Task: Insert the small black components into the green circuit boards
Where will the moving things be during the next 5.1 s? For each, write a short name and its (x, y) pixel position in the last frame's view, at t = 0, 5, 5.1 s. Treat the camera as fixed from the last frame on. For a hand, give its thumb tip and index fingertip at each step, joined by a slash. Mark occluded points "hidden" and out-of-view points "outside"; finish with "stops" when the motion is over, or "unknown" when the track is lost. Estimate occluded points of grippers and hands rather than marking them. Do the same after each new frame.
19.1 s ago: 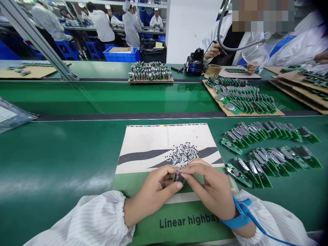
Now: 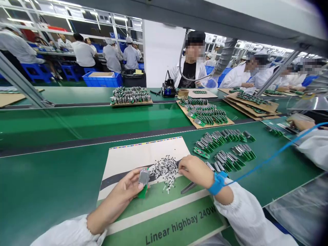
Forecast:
left hand: (146, 181)/(147, 167) (144, 183)/(149, 174) (144, 183)/(150, 175)
right hand: (180, 170)/(181, 173) (168, 168)/(162, 173) (169, 167)/(164, 173)

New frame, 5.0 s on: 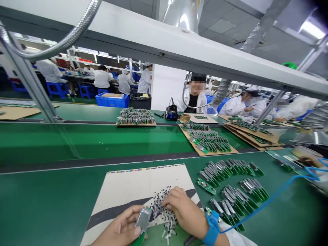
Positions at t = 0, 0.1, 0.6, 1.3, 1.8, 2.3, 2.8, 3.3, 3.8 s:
green circuit board with metal shield: (142, 223) (142, 226) (140, 226) (163, 227) (162, 227) stops
left hand: (143, 226)/(150, 212) (143, 227)/(150, 214) (143, 221)/(142, 210) (165, 232)/(165, 217) (164, 236)/(163, 225) (164, 237)/(162, 227) (164, 240)/(162, 228) stops
right hand: (171, 205)/(164, 211) (173, 203)/(166, 212) (170, 203)/(169, 197) (168, 212)/(166, 215) (169, 215)/(165, 220) (169, 217)/(166, 222) (169, 218)/(164, 226) (167, 218)/(167, 223) (167, 219)/(168, 221)

